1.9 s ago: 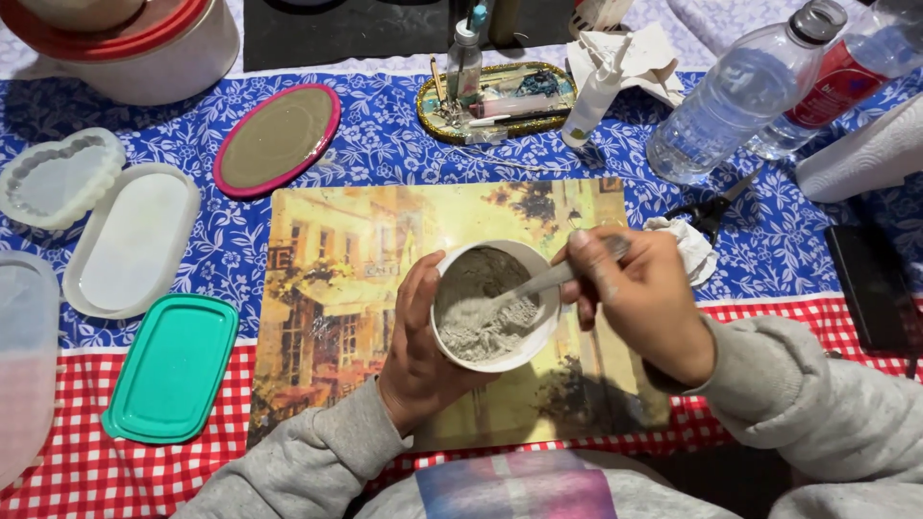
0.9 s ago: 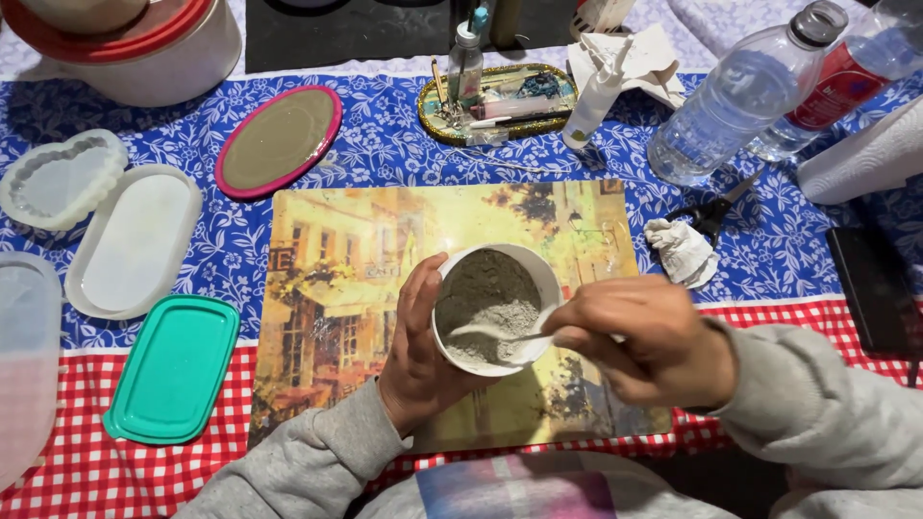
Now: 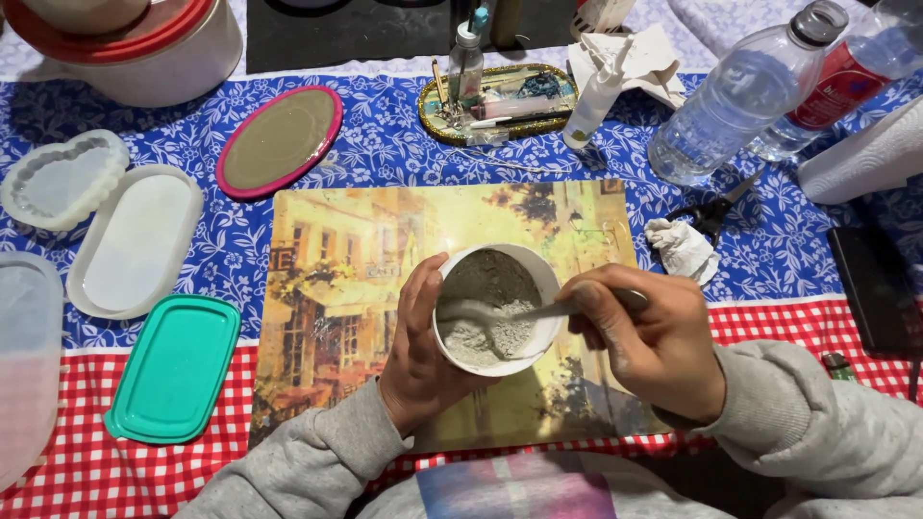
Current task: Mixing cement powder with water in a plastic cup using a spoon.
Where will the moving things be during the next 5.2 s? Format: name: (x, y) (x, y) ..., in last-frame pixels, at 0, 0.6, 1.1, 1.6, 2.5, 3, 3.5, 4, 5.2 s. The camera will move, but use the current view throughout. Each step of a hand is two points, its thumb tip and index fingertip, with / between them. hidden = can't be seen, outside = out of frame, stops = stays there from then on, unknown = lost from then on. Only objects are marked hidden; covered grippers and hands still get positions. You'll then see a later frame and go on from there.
white plastic cup of cement: (498, 310) (497, 311) (500, 314) (490, 298) (520, 322) (520, 315) (528, 317) (527, 312) (533, 312)
metal spoon: (539, 313) (541, 345) (531, 309) (506, 263) (549, 290) (543, 286) (565, 312) (573, 290) (567, 319)
left hand: (516, 361)/(433, 281) (518, 360)/(437, 281) (522, 362)/(442, 283) (512, 361)/(432, 269) (520, 384)/(467, 281) (520, 384)/(471, 267) (524, 388)/(477, 261) (520, 387)/(471, 261) (534, 391)/(481, 262)
right hand: (576, 294)/(558, 302) (581, 334)/(572, 335) (579, 361)/(561, 323) (499, 259)/(519, 256) (606, 327)/(581, 292) (577, 293)/(594, 290) (596, 313)/(613, 305) (595, 287)/(631, 302) (584, 306)/(610, 308)

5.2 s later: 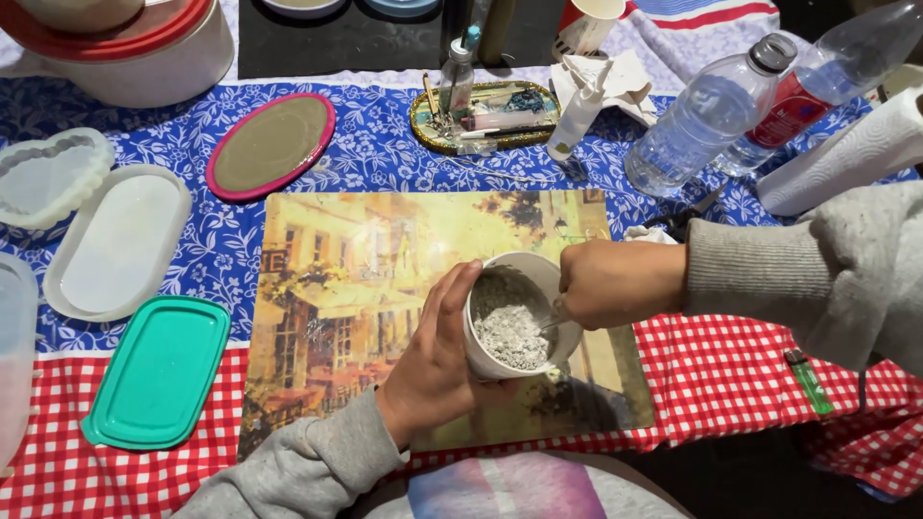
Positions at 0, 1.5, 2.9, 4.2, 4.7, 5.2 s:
white plastic cup of cement: (521, 316) (518, 319) (507, 310) (529, 334) (498, 303) (492, 305)
metal spoon: (551, 323) hidden (536, 295) (562, 348) (548, 305) (509, 275)
left hand: (521, 393)/(472, 266) (519, 391)/(468, 271) (510, 384)/(445, 252) (535, 392)/(479, 298) (522, 376)/(438, 266) (495, 383)/(452, 235)
right hand: (567, 310)/(591, 312) (575, 310)/(588, 307) (596, 292)/(623, 278) (569, 352)/(607, 374) (568, 305)/(608, 322) (549, 273)/(597, 273)

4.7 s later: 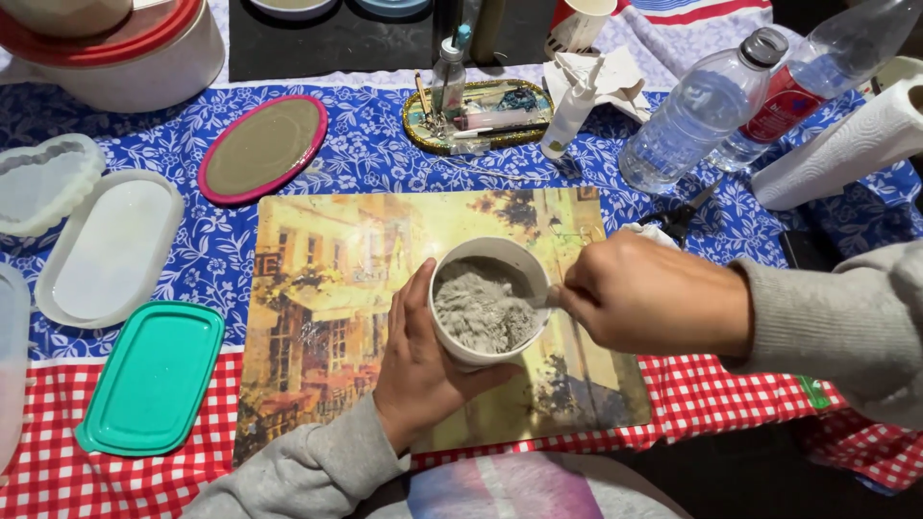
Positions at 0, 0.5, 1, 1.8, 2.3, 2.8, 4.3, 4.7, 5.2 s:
white plastic cup of cement: (490, 301) (484, 304) (505, 310) (477, 304) (478, 303) (477, 301) (473, 293) (474, 296) (473, 302)
metal spoon: (539, 303) (500, 273) (503, 279) (509, 289) (508, 296) (513, 286) (514, 266) stops
clear unlabeled water bottle: (698, 114) (698, 114) (698, 114) (698, 114) (698, 114) (698, 114) hidden (649, 286) (630, 300)
left hand: (515, 374)/(429, 265) (488, 381)/(444, 234) (524, 373)/(456, 258) (492, 386)/(412, 243) (492, 381)/(420, 236) (493, 376)/(422, 241) (476, 406)/(405, 239) (493, 382)/(412, 244) (484, 372)/(415, 256)
right hand: (560, 303)/(599, 320) (540, 271)/(587, 271) (565, 311)/(584, 308) (563, 292)/(586, 284) (541, 304)/(574, 300) (565, 260)/(601, 250) unknown

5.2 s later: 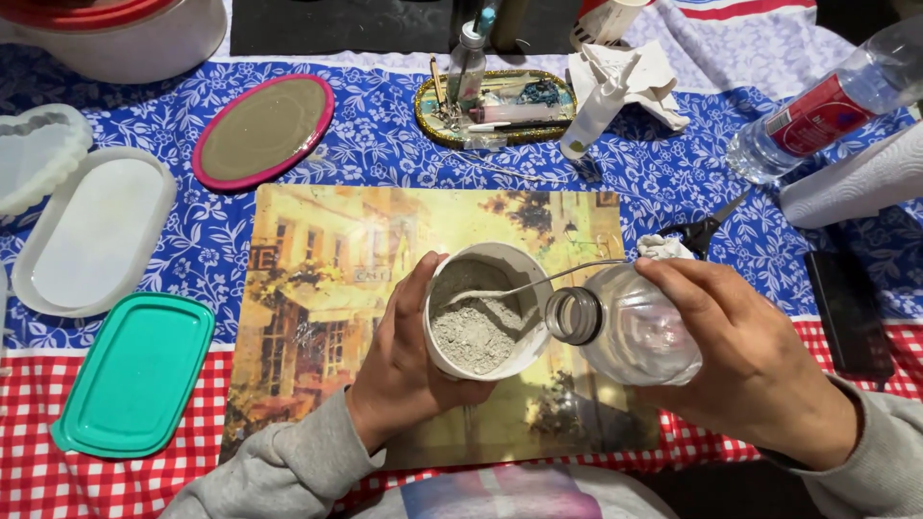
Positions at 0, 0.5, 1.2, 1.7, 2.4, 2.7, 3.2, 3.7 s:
metal spoon: (534, 284) (536, 285) (534, 281) (535, 280) (533, 279) (532, 278) (528, 266) (527, 262)
clear unlabeled water bottle: (656, 323) (675, 320) (690, 316) (690, 318) (684, 315) (680, 315) (650, 301) (818, 139)
left hand: (493, 383)/(430, 261) (489, 387)/(431, 267) (492, 379)/(428, 264) (493, 380)/(429, 262) (492, 380)/(426, 259) (492, 378)/(425, 257) (497, 366)/(411, 250) (494, 367)/(405, 248)
right hand: (636, 384)/(644, 262) (655, 374)/(642, 264) (663, 368)/(650, 259) (669, 371)/(647, 262) (663, 374)/(637, 263) (657, 372)/(631, 264) (620, 365)/(662, 234) (756, 180)/(896, 101)

